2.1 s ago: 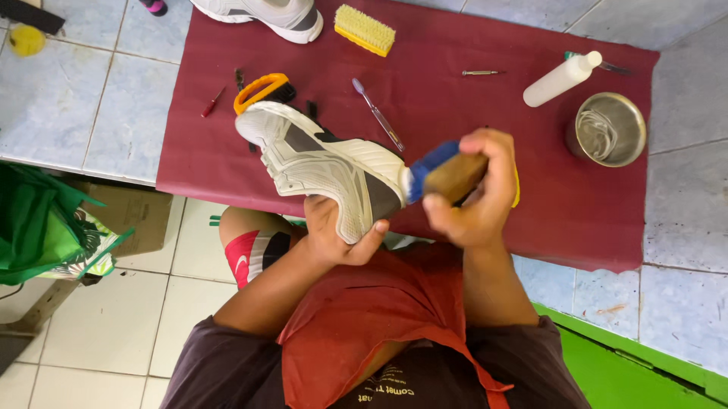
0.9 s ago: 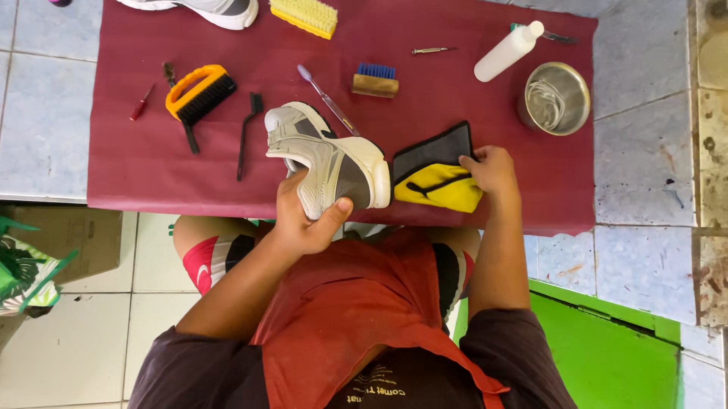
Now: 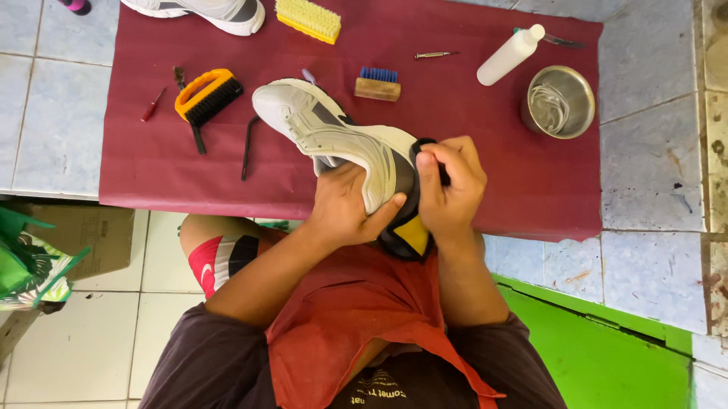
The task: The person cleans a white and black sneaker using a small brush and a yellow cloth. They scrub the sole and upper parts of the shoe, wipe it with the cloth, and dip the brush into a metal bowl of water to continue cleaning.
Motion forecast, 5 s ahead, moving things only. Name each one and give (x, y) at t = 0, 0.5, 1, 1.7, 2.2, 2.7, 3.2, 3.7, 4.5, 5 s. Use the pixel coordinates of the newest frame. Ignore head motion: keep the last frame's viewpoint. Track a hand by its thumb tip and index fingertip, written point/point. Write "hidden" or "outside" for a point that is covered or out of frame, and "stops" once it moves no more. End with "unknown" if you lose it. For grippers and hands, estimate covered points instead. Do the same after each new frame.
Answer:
white and grey sneaker: (339, 142) (373, 152) (373, 165) (360, 170) (268, 139) (275, 176) (305, 173) (334, 172) (325, 175) (319, 170)
wooden brush with blue bristles: (378, 85) (378, 85) (378, 85) (378, 85) (378, 85) (378, 76) (553, 86) (577, 98) (648, 86) (581, 95)
yellow and grey cloth: (414, 210) (395, 206) (394, 214) (393, 200) (393, 172) (441, 155) stops
left hand: (406, 199)/(379, 196) (371, 155)/(376, 175) (367, 165)/(371, 189) (363, 175)/(365, 195) (241, 162)/(244, 141) (259, 210)/(267, 182) (287, 199)/(296, 176) (326, 195)/(330, 187) (318, 200)/(315, 207) (312, 196)/(312, 200)
right hand: (426, 158)/(423, 157) (411, 186)/(420, 189) (415, 188)/(423, 189) (404, 187)/(410, 185) (448, 140)/(448, 147) (351, 85)/(405, 76) (522, 106)/(561, 73) (535, 125)/(562, 96) (604, 85)/(681, 81) (547, 98)/(608, 84)

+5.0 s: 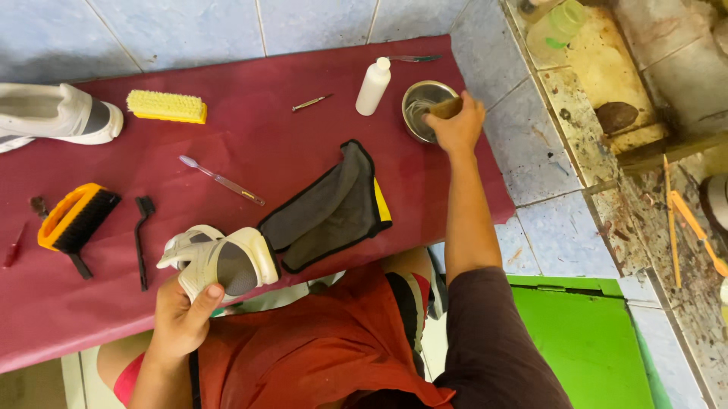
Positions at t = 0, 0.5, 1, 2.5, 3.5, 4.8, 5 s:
white and grey sneaker: (218, 261) (173, 196) (182, 217) (202, 223) (221, 238) (220, 253) (214, 251)
wooden brush with blue bristles: (444, 110) (393, 154) (244, 286) (203, 297) (208, 280) (212, 281) (191, 333)
left hand: (216, 292)/(221, 293) (192, 244)/(194, 237) (275, 246)/(272, 242) (195, 278)/(235, 289) (197, 328)/(231, 317) (213, 334)/(222, 337) (212, 340)/(220, 340)
right hand: (421, 118)/(467, 91) (433, 152)/(423, 157) (261, 312)/(304, 232) (261, 312)/(256, 237) (279, 301)/(267, 228) (276, 288)/(266, 221) (295, 335)/(271, 263)

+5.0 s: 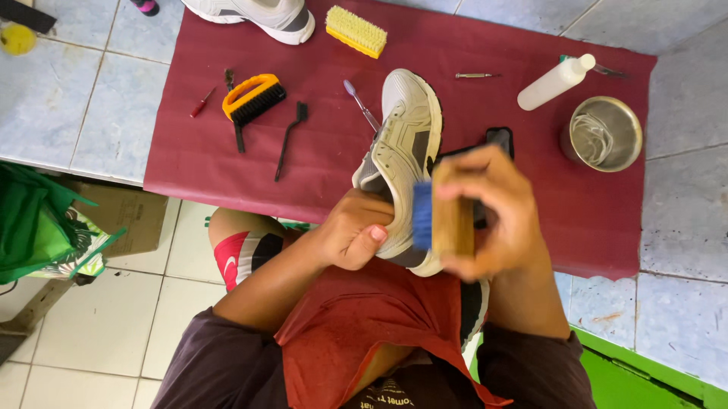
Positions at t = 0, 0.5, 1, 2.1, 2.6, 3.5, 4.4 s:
white and grey sneaker: (404, 165) (404, 163) (403, 181) (349, 162) (342, 151) (349, 161) (347, 162)
wooden brush with blue bristles: (445, 215) (443, 233) (442, 174) (354, 138) (342, 208) (345, 152) (350, 117)
left hand: (383, 237)/(366, 243) (381, 239)/(362, 256) (381, 242)/(362, 259) (329, 183)/(351, 198) (323, 175)/(350, 192) (328, 180)/(355, 191) (326, 183)/(332, 206)
right hand: (440, 268)/(444, 197) (436, 307)/(436, 219) (427, 214)/(447, 151) (350, 167)/(353, 132) (346, 247)/(329, 210) (348, 176)/(332, 146) (350, 149)/(339, 116)

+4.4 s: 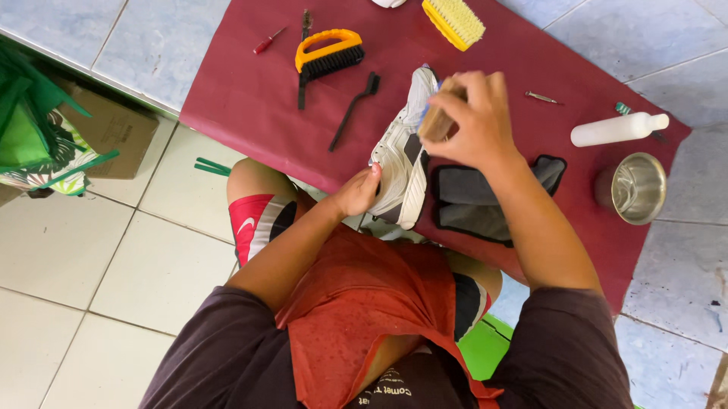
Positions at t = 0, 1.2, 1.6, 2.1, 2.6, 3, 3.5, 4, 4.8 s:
white and grey sneaker: (406, 151) (416, 124) (398, 161) (404, 142) (400, 156) (403, 154) (410, 139) (411, 144) (407, 150)
wooden brush with blue bristles: (439, 111) (386, 178) (404, 149) (393, 170) (406, 155) (425, 121) (399, 197) (392, 223) (428, 60)
left hand: (381, 168)/(374, 191) (373, 201)/(407, 195) (369, 186)/(405, 187) (367, 180)/(403, 189) (367, 180)/(406, 181) (363, 174)/(400, 183) (368, 178)/(396, 187) (374, 176)/(395, 190) (371, 182)/(405, 169)
right hand: (423, 142)/(431, 107) (388, 214)/(372, 179) (402, 178)/(393, 144) (386, 201)/(380, 166) (399, 183)/(396, 150) (409, 142)/(420, 112) (389, 226)/(390, 192) (391, 258)/(377, 227) (412, 92)/(418, 52)

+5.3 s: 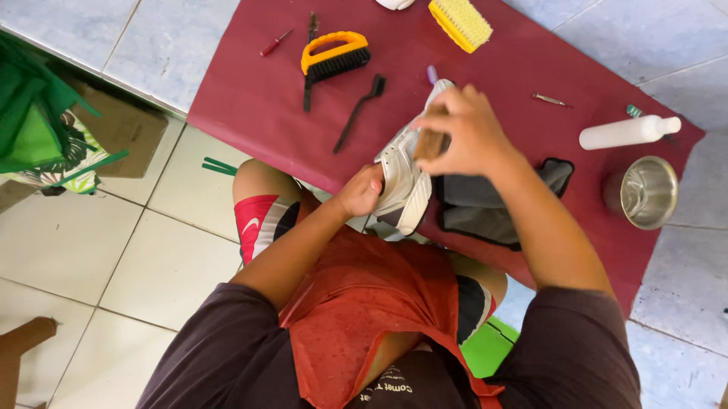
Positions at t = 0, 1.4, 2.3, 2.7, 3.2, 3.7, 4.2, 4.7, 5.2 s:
white and grey sneaker: (409, 161) (432, 155) (494, 144) (485, 138) (521, 150) (482, 136) (512, 150) (499, 155) (469, 180)
wooden brush with blue bristles: (430, 136) (493, 200) (509, 234) (542, 226) (517, 234) (527, 232) (551, 232) (544, 219) (505, 219)
left hand: (381, 173)/(392, 188) (421, 207)/(424, 205) (494, 166)/(485, 200) (466, 149)/(493, 178) (504, 158)/(518, 221) (454, 151)/(469, 195) (502, 179)/(487, 189) (480, 214)/(481, 204) (438, 218)/(439, 205)
right hand: (425, 171)/(420, 133) (487, 218)/(506, 200) (464, 251)/(517, 239) (508, 236)/(549, 230) (468, 251)/(523, 247) (478, 246)/(532, 251) (527, 265)/(556, 230) (572, 248)/(554, 219) (479, 252)/(520, 215)

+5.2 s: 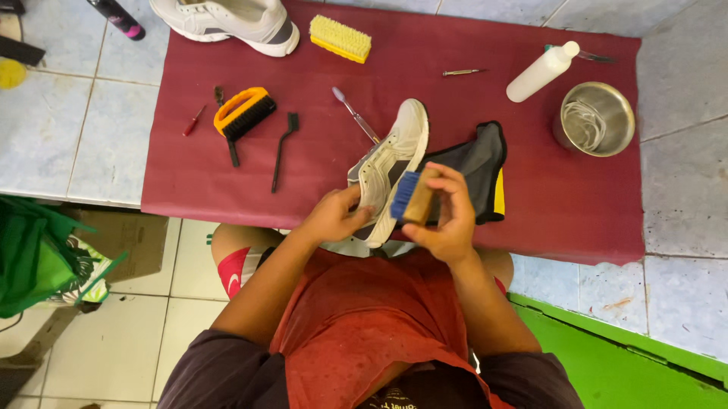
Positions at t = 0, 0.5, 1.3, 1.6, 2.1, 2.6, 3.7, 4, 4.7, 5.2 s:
white and grey sneaker: (390, 173) (392, 176) (394, 181) (394, 181) (396, 182) stops
wooden brush with blue bristles: (414, 197) (391, 192) (400, 190) (402, 190) (439, 138) (442, 145) (432, 165) (425, 167) (397, 201) (441, 144)
left hand: (375, 217)/(373, 205) (378, 238)/(385, 204) (379, 237)/(386, 209) (380, 237)/(385, 212) (383, 238)/(388, 214) (388, 239)/(397, 214) (386, 238)/(388, 216) (385, 236)/(386, 214) (381, 240)/(379, 222) (386, 240)/(389, 217)
right hand: (399, 235)/(429, 188) (383, 233)/(392, 191) (389, 229)/(402, 183) (393, 229)/(403, 183) (421, 168)/(439, 133) (435, 174)/(435, 135) (418, 198)/(434, 160) (405, 194)/(429, 160) (387, 239)/(394, 195) (430, 175)/(442, 141)

